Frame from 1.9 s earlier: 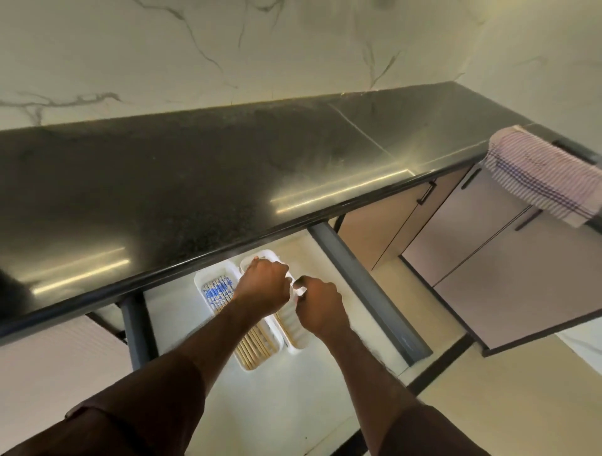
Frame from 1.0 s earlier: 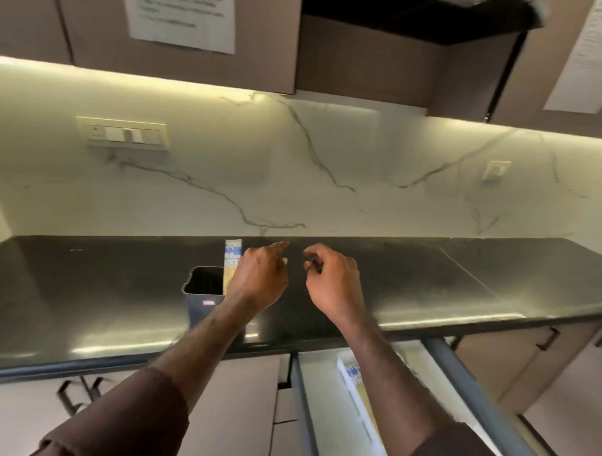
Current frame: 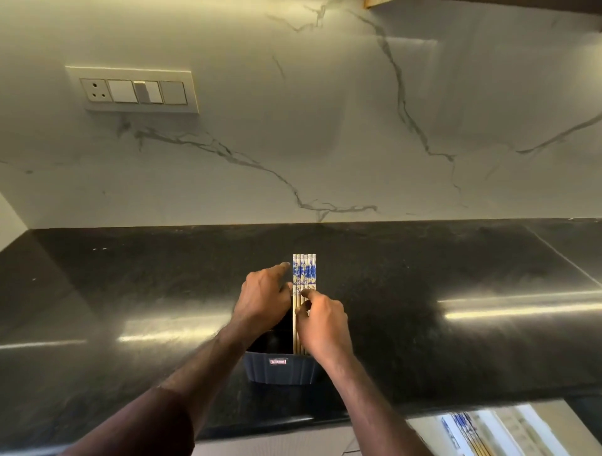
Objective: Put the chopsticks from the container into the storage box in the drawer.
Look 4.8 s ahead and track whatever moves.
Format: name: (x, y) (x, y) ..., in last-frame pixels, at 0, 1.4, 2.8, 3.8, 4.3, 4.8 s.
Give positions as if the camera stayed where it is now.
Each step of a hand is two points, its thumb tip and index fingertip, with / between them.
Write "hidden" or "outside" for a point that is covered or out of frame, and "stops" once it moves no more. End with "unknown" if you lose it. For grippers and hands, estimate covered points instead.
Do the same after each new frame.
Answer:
bunch of wooden chopsticks with blue-white tops: (298, 306) (289, 249) outside outside outside outside
left hand: (289, 281)/(287, 259) (293, 202)/(293, 185) outside (600, 446)/(599, 437) (573, 455)/(569, 444) (542, 450)/(521, 430)
right hand: (299, 304)/(298, 291) (279, 310)/(277, 303) outside outside outside outside

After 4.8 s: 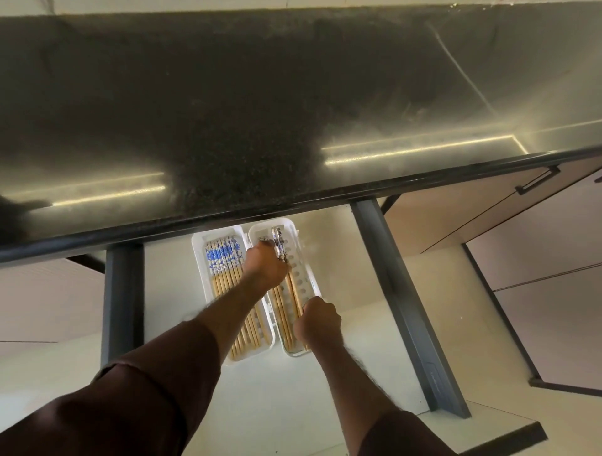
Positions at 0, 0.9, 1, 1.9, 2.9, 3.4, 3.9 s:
bunch of wooden chopsticks with blue-white tops: (291, 284) (289, 297) (289, 298) (283, 298) hidden hidden hidden
left hand: (287, 266)/(279, 251) (298, 287)/(295, 265) (299, 290)/(295, 268) (297, 284)/(300, 250) outside outside outside
right hand: (302, 310)/(308, 303) (298, 306)/(307, 302) (291, 304)/(301, 300) (292, 309)/(300, 295) outside/(15, 406) outside outside

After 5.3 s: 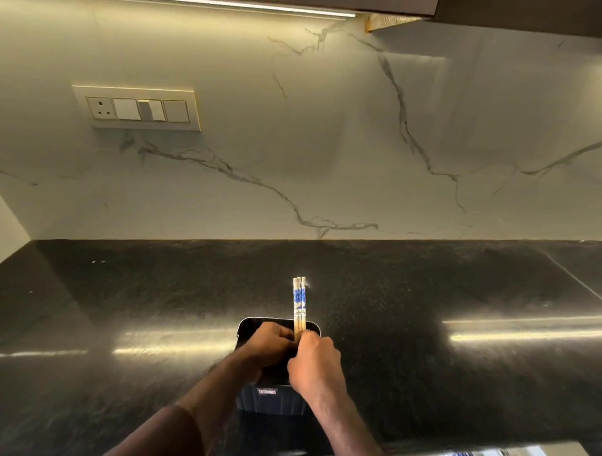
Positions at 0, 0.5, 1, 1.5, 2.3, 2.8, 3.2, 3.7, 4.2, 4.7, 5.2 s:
bunch of wooden chopsticks with blue-white tops: (300, 324) (287, 297) (277, 277) (265, 283) outside outside outside outside outside outside outside
left hand: (303, 348)/(303, 352) (291, 305)/(292, 301) (278, 280)/(284, 275) (267, 291)/(276, 280) outside outside outside outside outside outside outside
right hand: (294, 347)/(298, 332) (288, 334)/(285, 331) (273, 322)/(266, 324) (262, 347)/(254, 350) outside outside outside outside outside outside outside

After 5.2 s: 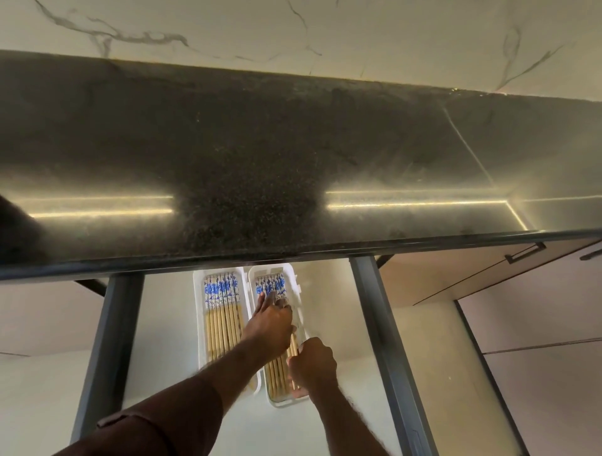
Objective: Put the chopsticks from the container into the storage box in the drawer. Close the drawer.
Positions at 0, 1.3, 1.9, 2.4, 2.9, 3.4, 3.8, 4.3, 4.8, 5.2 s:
left hand: (293, 323)/(290, 306) (290, 331)/(292, 298) (295, 333)/(295, 299) (292, 329)/(293, 294) (289, 353)/(279, 308) outside/(211, 414) outside outside outside outside
right hand: (294, 354)/(301, 349) (278, 366)/(291, 357) (278, 372)/(292, 359) (282, 366)/(300, 347) (296, 392)/(317, 358) outside/(337, 443) outside outside outside outside

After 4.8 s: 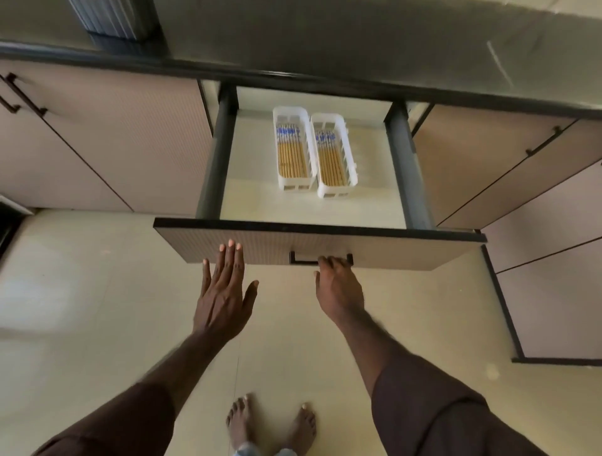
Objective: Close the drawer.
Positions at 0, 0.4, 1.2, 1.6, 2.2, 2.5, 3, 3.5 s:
kitchen drawer with black handle: (315, 193) (311, 195) (306, 178) (309, 169) (310, 143) (313, 142) stops
left hand: (256, 281)/(236, 247) (263, 276)/(239, 245) (271, 235)/(244, 207) (266, 209)/(239, 182) (253, 157)/(227, 131) (255, 146)/(229, 123) (267, 123)/(243, 98) (269, 121)/(246, 92)
right hand: (320, 273)/(320, 257) (318, 273)/(320, 258) (315, 243)/(320, 236) (313, 220)/(319, 215) (316, 162)/(319, 161) (315, 144)/(319, 141) (316, 142)/(318, 130) (316, 134)/(318, 121)

